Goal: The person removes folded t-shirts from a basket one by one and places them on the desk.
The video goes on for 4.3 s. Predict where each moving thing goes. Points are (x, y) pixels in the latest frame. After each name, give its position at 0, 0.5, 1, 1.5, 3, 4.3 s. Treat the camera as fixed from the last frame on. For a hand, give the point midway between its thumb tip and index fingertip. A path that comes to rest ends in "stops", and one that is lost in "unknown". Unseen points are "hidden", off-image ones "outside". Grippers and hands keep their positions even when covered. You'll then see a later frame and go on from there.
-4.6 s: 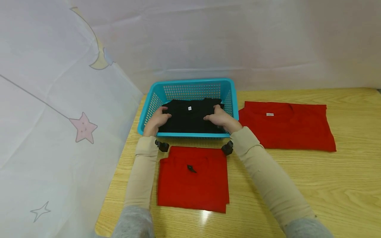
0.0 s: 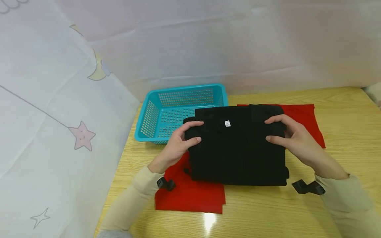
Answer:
folded black t-shirt: (237, 145) (259, 163) (271, 171) (277, 178) (290, 197) (291, 198)
left hand: (205, 131) (224, 147) (236, 159) (241, 166) (254, 189) (253, 190)
right hand: (272, 130) (291, 145) (300, 154) (303, 161) (318, 180) (316, 182)

